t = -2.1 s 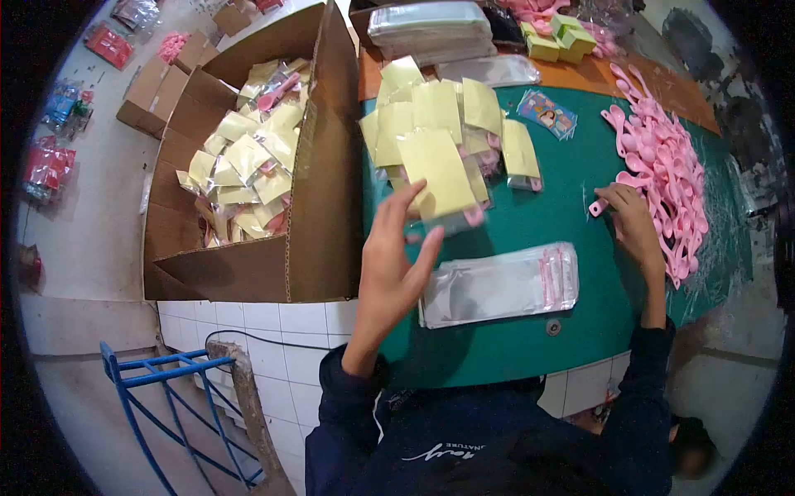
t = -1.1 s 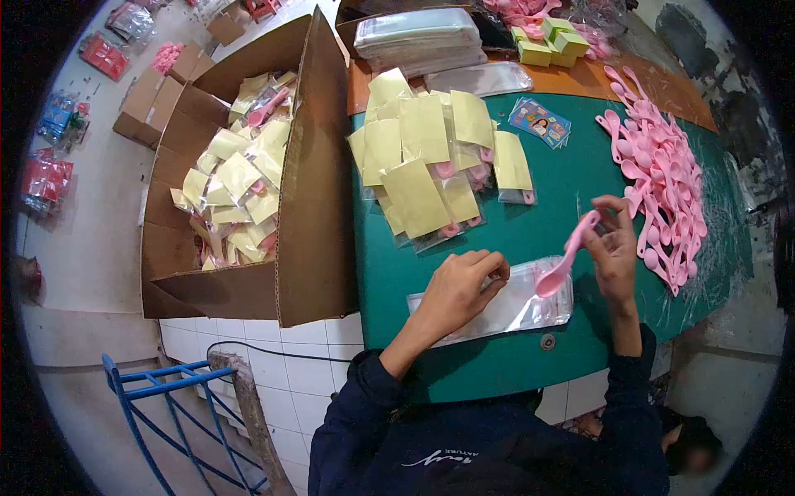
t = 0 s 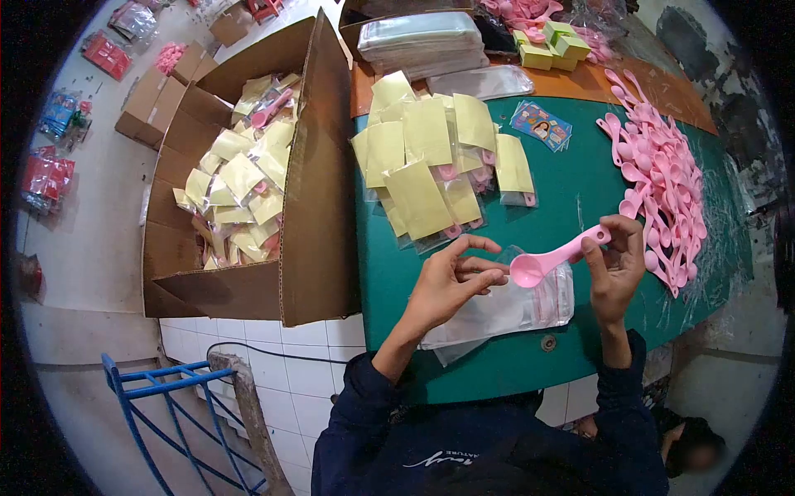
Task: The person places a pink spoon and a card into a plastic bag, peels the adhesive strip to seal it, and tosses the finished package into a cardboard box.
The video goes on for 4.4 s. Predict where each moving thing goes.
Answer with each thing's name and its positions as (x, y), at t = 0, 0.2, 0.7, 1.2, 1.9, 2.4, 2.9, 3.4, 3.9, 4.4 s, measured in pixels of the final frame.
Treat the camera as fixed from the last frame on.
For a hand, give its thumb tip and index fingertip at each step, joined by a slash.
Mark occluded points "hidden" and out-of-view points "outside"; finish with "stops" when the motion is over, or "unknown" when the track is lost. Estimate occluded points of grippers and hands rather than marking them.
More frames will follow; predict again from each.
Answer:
pink plastic spoon: (558, 257) (542, 269) (479, 301) (474, 302) (476, 293) (476, 305) (476, 264) (451, 260) (463, 262) (452, 260)
clear plastic bag: (481, 304) (483, 312) (471, 293) (472, 293) (479, 283) (481, 291) (466, 256) (459, 256) (461, 263) (452, 265)
picture card with yellow back: (542, 125) (542, 125) (542, 125) (542, 125) (515, 252) (501, 271) (463, 243) (450, 247) (460, 254) (452, 256)
left hand: (498, 274)/(495, 251) (504, 279)/(506, 253) (474, 250)/(499, 251) (445, 254)/(483, 255) (469, 257)/(483, 249) (476, 285)/(463, 219) (434, 267)/(403, 215) (421, 261)/(400, 216) (444, 275)/(420, 221) (427, 272)/(413, 228)
right hand: (583, 240)/(603, 219) (562, 252)/(580, 225) (542, 246)/(513, 222) (560, 125)/(562, 110) (527, 234)/(518, 218) (507, 275)/(515, 259) (507, 242)/(517, 232) (510, 269)/(486, 239) (504, 238)/(495, 241) (513, 267)/(490, 251)

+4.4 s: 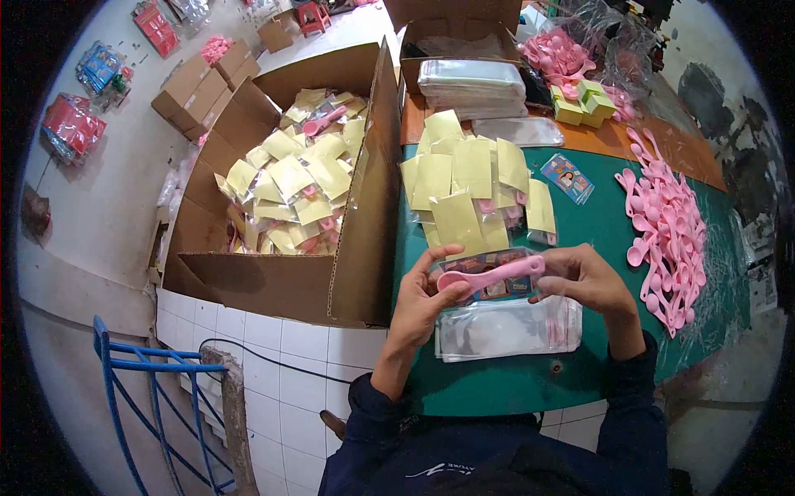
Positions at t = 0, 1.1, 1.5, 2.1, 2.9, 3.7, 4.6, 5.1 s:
pink plastic spoon: (489, 277) (496, 324) (498, 340) (499, 346) (493, 350) (502, 371) (500, 373) (499, 246)
clear plastic bag: (494, 277) (497, 314) (489, 324) (487, 328) (484, 332) (494, 343) (492, 343) (486, 216)
picture card with yellow back: (489, 274) (484, 298) (487, 308) (486, 314) (484, 314) (493, 338) (492, 339) (485, 208)
left hand: (467, 284)/(457, 247) (489, 354)/(472, 316) (477, 384)/(459, 343) (471, 377)/(453, 336) (465, 379)/(479, 373) (476, 387)/(474, 379) (469, 379)/(467, 365) (462, 258)/(462, 228)
right hand: (541, 285)/(521, 272) (525, 351)/(516, 317) (498, 393)/(501, 378) (477, 400)/(482, 389) (519, 378)/(519, 353) (518, 374)/(523, 370) (513, 356)/(516, 348) (629, 262)/(632, 237)

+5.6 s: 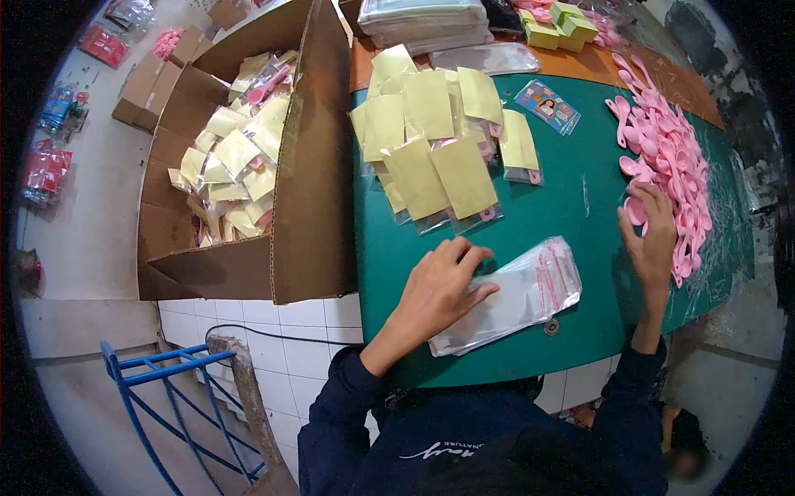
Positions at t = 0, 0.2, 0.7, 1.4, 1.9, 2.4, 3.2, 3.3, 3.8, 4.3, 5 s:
pink plastic spoon: (635, 208) (598, 208) (529, 216) (556, 229) (539, 224) (518, 242) (457, 276) (454, 275) (446, 274) (449, 280) (452, 301)
clear plastic bag: (507, 295) (502, 292) (502, 297) (475, 273) (474, 278) (481, 279) (462, 257) (460, 256) (454, 257) (460, 262) (473, 277)
picture card with yellow back: (548, 107) (548, 107) (548, 107) (548, 107) (548, 107) (548, 107) (554, 89) (540, 81) (540, 129) (520, 182) (488, 257)
left hand: (493, 287)/(487, 258) (504, 283)/(505, 260) (509, 272)/(503, 262) (489, 250)/(480, 230) (489, 252)/(480, 223) (486, 246)/(502, 243) (439, 213)/(471, 215) (435, 213)/(469, 212) (433, 215)/(463, 213) (441, 218)/(467, 219) (473, 261)/(459, 194)
right hand: (627, 213)/(634, 189) (612, 242)/(611, 210) (533, 229)/(536, 208) (567, 208)/(562, 209) (563, 207)/(558, 195) (535, 225)/(553, 193) (568, 106)/(572, 91) (563, 101)/(558, 84) (576, 136)/(558, 107) (553, 177)/(543, 157) (500, 260)/(495, 243)

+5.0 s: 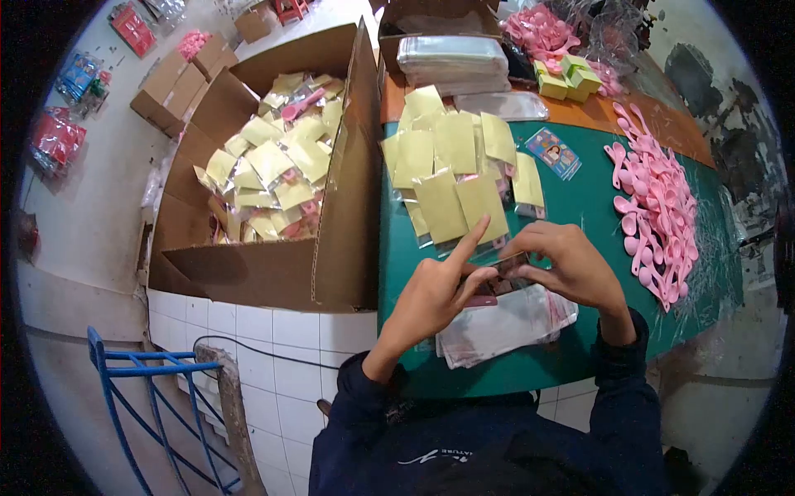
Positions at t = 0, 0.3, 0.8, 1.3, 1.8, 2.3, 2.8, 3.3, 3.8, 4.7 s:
pink plastic spoon: (482, 300) (489, 313) (501, 324) (487, 327) (488, 328) (488, 328) (489, 328) (488, 329) (484, 331) (492, 353)
clear plastic bag: (498, 281) (501, 307) (507, 315) (471, 308) (470, 308) (468, 306) (471, 311) (469, 311) (470, 316) (473, 325)
picture card with yellow back: (506, 272) (507, 301) (503, 310) (467, 291) (465, 293) (466, 289) (467, 294) (467, 294) (467, 295) (473, 317)
left hand: (494, 274)/(486, 218) (463, 327)/(470, 274) (462, 327)/(462, 280) (459, 357)/(441, 318) (457, 363)/(442, 322) (467, 369)/(445, 324) (453, 369)/(440, 333) (455, 369)/(443, 334) (458, 363)/(451, 338) (460, 366)/(460, 356)
right hand: (516, 273)/(513, 259) (533, 296)/(535, 285) (531, 309)/(531, 294) (497, 370)/(490, 338) (475, 369)/(474, 352) (486, 338)/(477, 318) (481, 380)/(482, 364) (471, 384)/(476, 371) (628, 258)/(628, 249) (504, 364)/(508, 352)

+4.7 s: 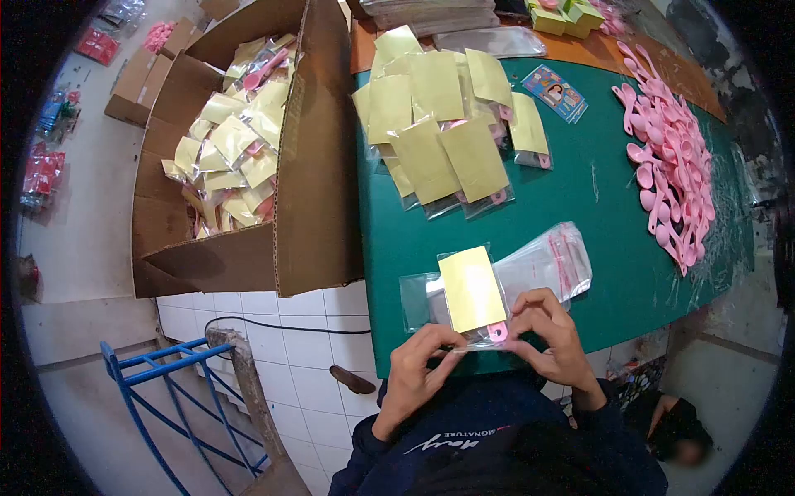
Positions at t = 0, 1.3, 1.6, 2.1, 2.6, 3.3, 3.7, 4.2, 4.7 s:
pink plastic spoon: (496, 329) (495, 227) (447, 184) stops
clear plastic bag: (473, 296) (452, 181) (423, 145) stops
picture card with yellow back: (472, 289) (450, 172) (421, 140) stops
pink plastic spoon: hidden hidden hidden hidden (633, 122) (576, 232) (549, 264) (529, 307) (422, 359)
clear plastic bag: hidden (504, 302) (511, 287) (491, 293) (493, 290) (470, 285) (483, 302) (507, 313) (435, 369)
stack of clear plastic bags: (512, 278) (512, 278) (511, 287) (483, 295) stops
left hand: (460, 347)/(459, 337) (459, 275)/(432, 213) (479, 345)/(478, 282) (503, 314)/(494, 262) (489, 281)/(489, 270) (484, 278)/(482, 253) (494, 293)/(494, 262) (501, 301)/(514, 297) (384, 362)/(432, 337)
right hand: (509, 345)/(513, 332) (530, 264)/(539, 200) (575, 267)/(584, 235) (625, 166)/(624, 153) (626, 139)/(632, 136) (594, 221)/(606, 187) (565, 248)/(586, 208) (541, 312)/(542, 287) (628, 88)/(636, 82)

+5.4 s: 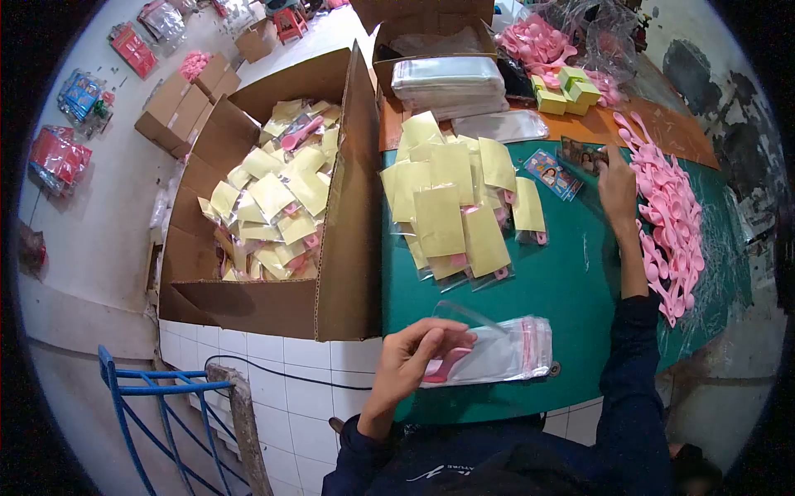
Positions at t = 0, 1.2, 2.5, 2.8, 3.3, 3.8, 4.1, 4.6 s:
pink plastic spoon: (447, 362) (484, 372) (488, 357) (478, 362) (484, 361) (497, 390) stops
clear plastic bag: (462, 343) (490, 361) (471, 339) (465, 342) (470, 345) (481, 370) stops
picture card with yellow back: (584, 157) (491, 360) (467, 324) (465, 326) (468, 323) (478, 353) (479, 359) (477, 360)
left hand: (439, 328)/(461, 326) (445, 382)/(435, 321) (456, 391)/(441, 352) (457, 389)/(436, 351) (452, 392)/(467, 386) (463, 409)/(467, 396) (472, 415)/(466, 406) (466, 410)/(461, 404)
right hand: (603, 163)/(605, 152) (529, 350)/(534, 343) (470, 409)/(469, 397) (480, 431)/(479, 421) (582, 319)/(588, 295) (507, 404)/(505, 395) (508, 403)/(509, 395) (506, 393)/(511, 388)

